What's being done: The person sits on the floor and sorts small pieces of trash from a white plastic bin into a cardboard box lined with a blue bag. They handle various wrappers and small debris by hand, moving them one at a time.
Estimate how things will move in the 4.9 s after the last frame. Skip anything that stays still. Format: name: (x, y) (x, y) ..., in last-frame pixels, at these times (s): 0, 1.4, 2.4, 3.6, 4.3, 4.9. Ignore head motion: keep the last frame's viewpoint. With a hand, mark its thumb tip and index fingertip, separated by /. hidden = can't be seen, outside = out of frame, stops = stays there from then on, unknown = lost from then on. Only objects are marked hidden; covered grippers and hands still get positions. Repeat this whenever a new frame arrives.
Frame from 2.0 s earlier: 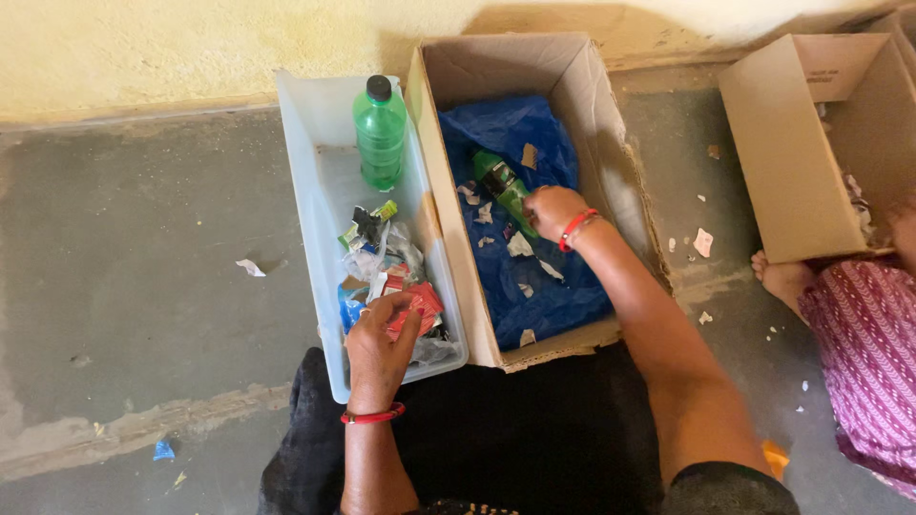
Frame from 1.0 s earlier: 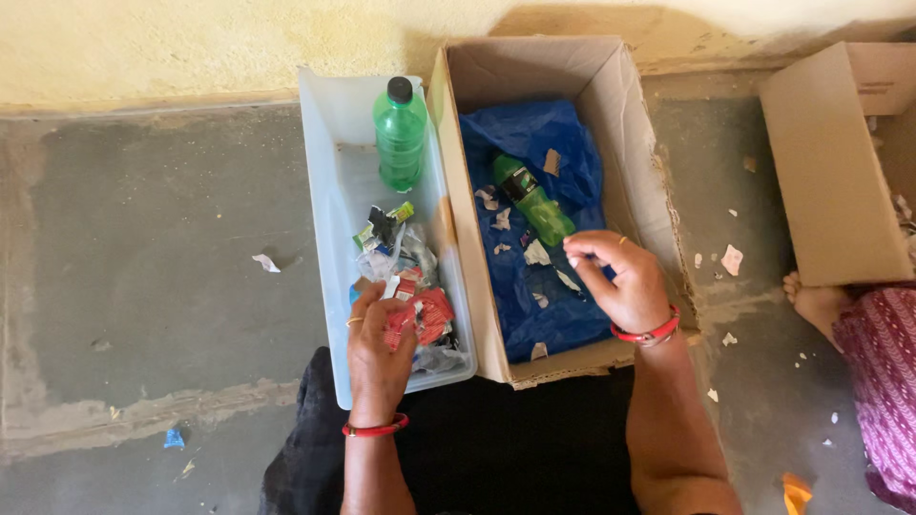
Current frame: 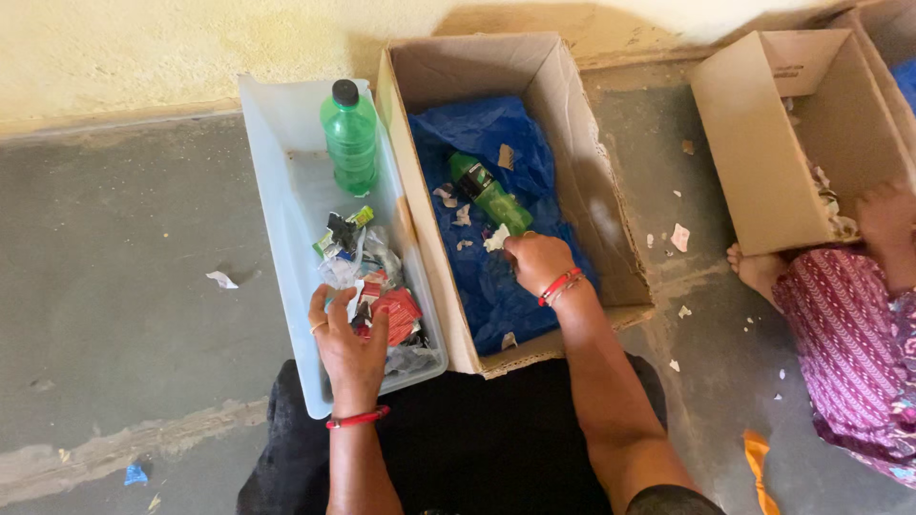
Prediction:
small green soda bottle: (490, 195) (490, 195) (490, 195) (503, 177) (503, 179) (497, 192)
brown cardboard scrap: (505, 156) (507, 157) hidden (399, 327) stops
left hand: (378, 310)/(351, 290) (388, 314)/(375, 294) (398, 308)/(389, 294) (384, 311)/(368, 292) (384, 313)/(371, 296) (389, 312)/(376, 296)
right hand: (516, 260)/(509, 254) (515, 153)/(511, 150) (521, 187)/(517, 165) (522, 195)/(532, 165) (509, 207)/(501, 204) (512, 211)/(508, 212)

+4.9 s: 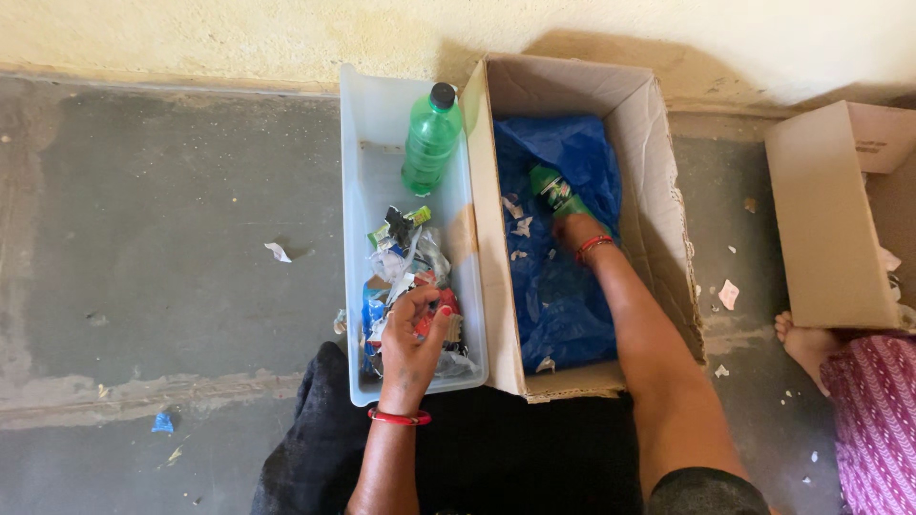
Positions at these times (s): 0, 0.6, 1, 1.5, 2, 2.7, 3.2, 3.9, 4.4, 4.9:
small green soda bottle: (564, 200) (564, 200) (564, 200) (564, 200) (564, 200) (553, 202) (574, 192) (583, 203) stops
purple candy wrapper: hidden (550, 205) (495, 329) (489, 327) hidden hidden hidden hidden hidden hidden
left hand: (444, 311)/(433, 293) (446, 310)/(436, 292) (490, 345)/(483, 311) (480, 331)/(484, 326) (436, 309)/(428, 292) (446, 310)/(439, 300) (448, 312)/(441, 300) (450, 314)/(441, 303) (449, 317)/(441, 307) (456, 313)/(450, 304)
right hand: (560, 235)/(556, 234) (556, 206)/(556, 193) (500, 336)/(505, 318) (502, 325)/(500, 318) (584, 206)/(581, 195) (562, 235)/(549, 203) (554, 227)/(560, 209) (533, 214)/(528, 210) (511, 250)/(505, 248) (542, 248)/(542, 241)

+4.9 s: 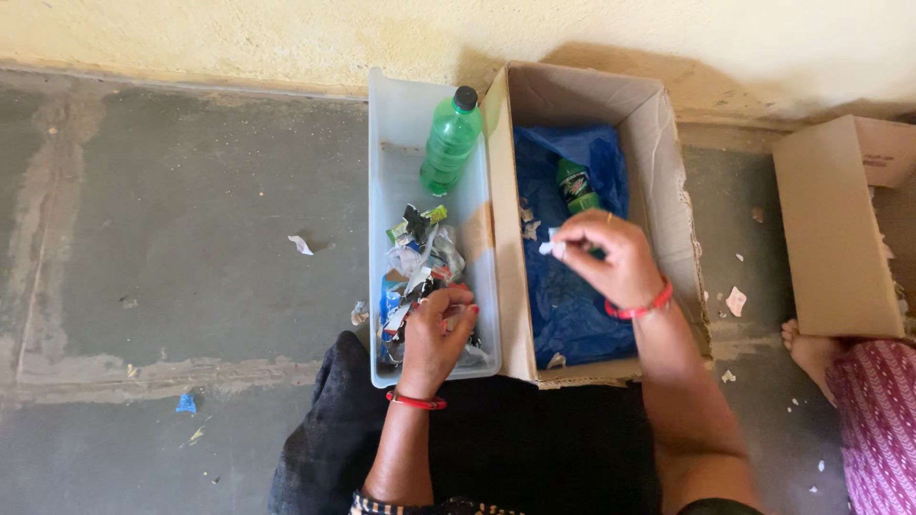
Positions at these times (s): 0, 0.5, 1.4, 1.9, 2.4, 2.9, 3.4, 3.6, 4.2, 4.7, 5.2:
small white and dark wrapper scrap: (551, 248) (489, 323) (499, 336) (501, 338) (502, 345) (499, 351) hidden hidden hidden hidden hidden
folded pale paper scrap: (557, 360) (557, 360) (557, 360) (557, 360) (557, 360) (557, 360) (557, 360) (557, 360) (559, 319) (504, 342) (519, 336)
left hand: (472, 310)/(467, 300) (480, 329)/(481, 324) (494, 345)/(492, 335) (494, 350)/(497, 341) (501, 357)/(495, 345) (498, 361)/(492, 349) (470, 343)/(464, 339) (471, 334)/(464, 325) (483, 329)/(478, 319) (501, 343)/(500, 335) (506, 344)/(506, 338)
right hand: (557, 250)/(558, 243) (498, 326)/(499, 319) (512, 335)/(510, 323) (509, 347)/(509, 330) (518, 347)/(517, 340) (514, 349)/(512, 344) (599, 289)/(598, 286) (574, 338)/(567, 327) (578, 332)/(563, 324) (539, 342)/(539, 331) (523, 348)/(528, 330)

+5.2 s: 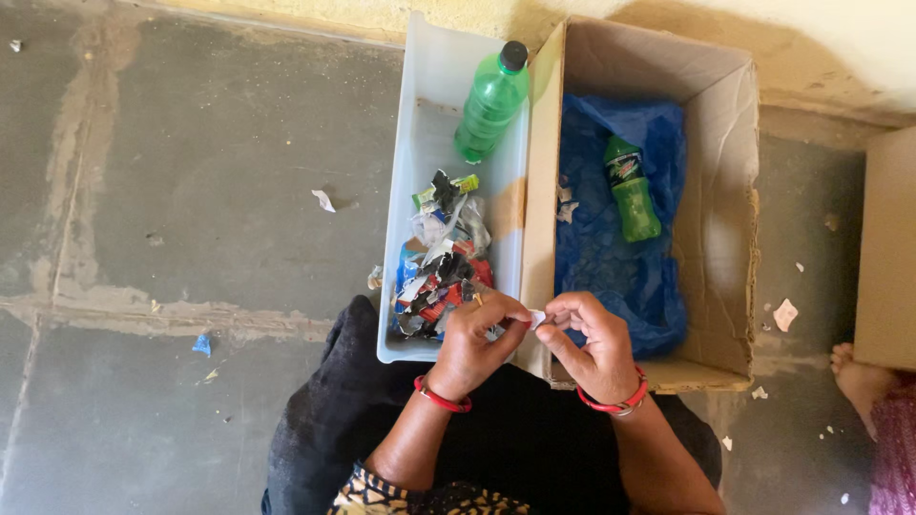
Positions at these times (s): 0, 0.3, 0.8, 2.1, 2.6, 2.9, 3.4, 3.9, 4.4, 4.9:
crumpled white paper scrap: (567, 212) (567, 212) (567, 212) (567, 212) (567, 212) (583, 215) (611, 221) (542, 305) hidden hidden
left hand: (523, 324)/(523, 318) (532, 331)/(528, 317) (530, 331)/(525, 314) (523, 343)/(518, 338) (492, 297)/(484, 285) (489, 282)/(484, 274) (506, 284)/(498, 276) (541, 305)/(538, 300) (498, 283)/(491, 277) (500, 286)/(493, 276)
right hand: (540, 330)/(548, 312) (548, 326)/(554, 311) (555, 320)/(552, 310) (551, 324)/(551, 319) (662, 228)/(659, 217) (583, 225)/(561, 203) (618, 233)/(610, 228) (552, 306)/(549, 298) (612, 182)/(601, 179) (592, 181)/(587, 176)

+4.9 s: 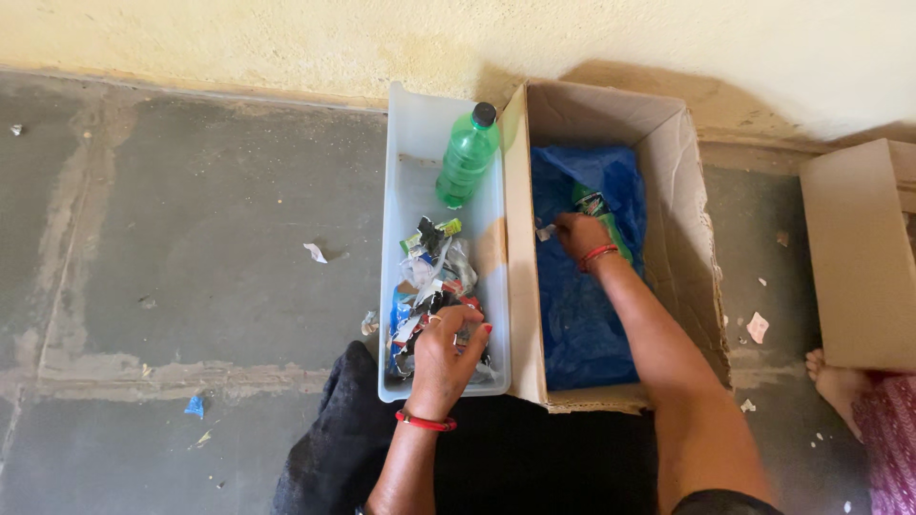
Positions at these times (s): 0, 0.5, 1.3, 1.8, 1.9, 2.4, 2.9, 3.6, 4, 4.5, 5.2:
pale printed paper scrap: (545, 232) (517, 346) (512, 341) (522, 341) (513, 334) (504, 327) hidden hidden hidden hidden hidden
small crumpled beige scrap: (544, 233) (544, 233) (544, 233) (544, 233) (544, 233) (544, 233) (534, 282) (519, 351) hidden hidden hidden
tiny pinkish paper scrap: hidden (542, 225) (542, 225) (542, 225) (542, 225) (542, 225) (542, 225) (542, 225) (542, 225) (531, 263) (510, 331)
left hand: (484, 329)/(477, 320) (522, 348)/(519, 323) (512, 353)/(510, 349) (509, 352)/(502, 346) (507, 349)/(501, 336) (494, 345)/(491, 341) (477, 328)/(474, 318) (532, 360)/(522, 333) (473, 338)/(480, 329) (483, 331)/(478, 325) (507, 338)/(502, 331)
right hand: (559, 231)/(554, 227) (531, 344)/(530, 332) (523, 354)/(521, 342) (535, 344)/(536, 335) (532, 346)/(527, 342) (533, 340)/(522, 334) (541, 236)/(552, 227) (533, 339)/(528, 334) (539, 312)/(525, 306) (539, 239)/(539, 236) (518, 337)/(517, 328)

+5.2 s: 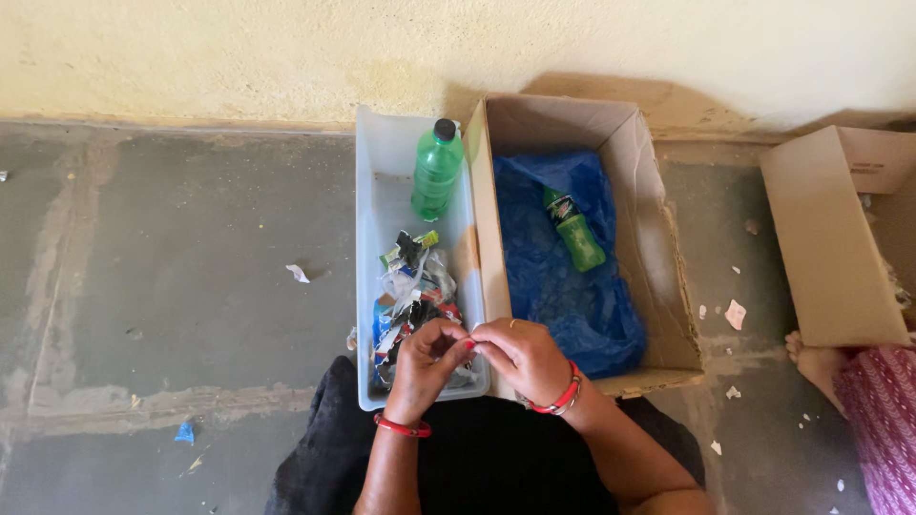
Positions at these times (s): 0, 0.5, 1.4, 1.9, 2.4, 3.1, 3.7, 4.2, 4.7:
tiny pinkish paper scrap: (471, 339) (444, 350) hidden hidden hidden hidden hidden hidden hidden
left hand: (473, 345)/(467, 339) (457, 356)/(450, 343) (419, 334)/(405, 313) (411, 323)/(404, 311) (406, 323)/(400, 312) (433, 342)/(428, 334) (400, 321)/(397, 314) (433, 326)/(429, 315) (406, 315)/(402, 309)
right hand: (479, 344)/(475, 335) (520, 330)/(517, 321) (508, 339)/(497, 336) (460, 371)/(447, 365) (440, 360)/(422, 354) (454, 354)/(454, 348) (454, 337)/(449, 333) (462, 336)/(449, 330) (526, 308)/(508, 298)

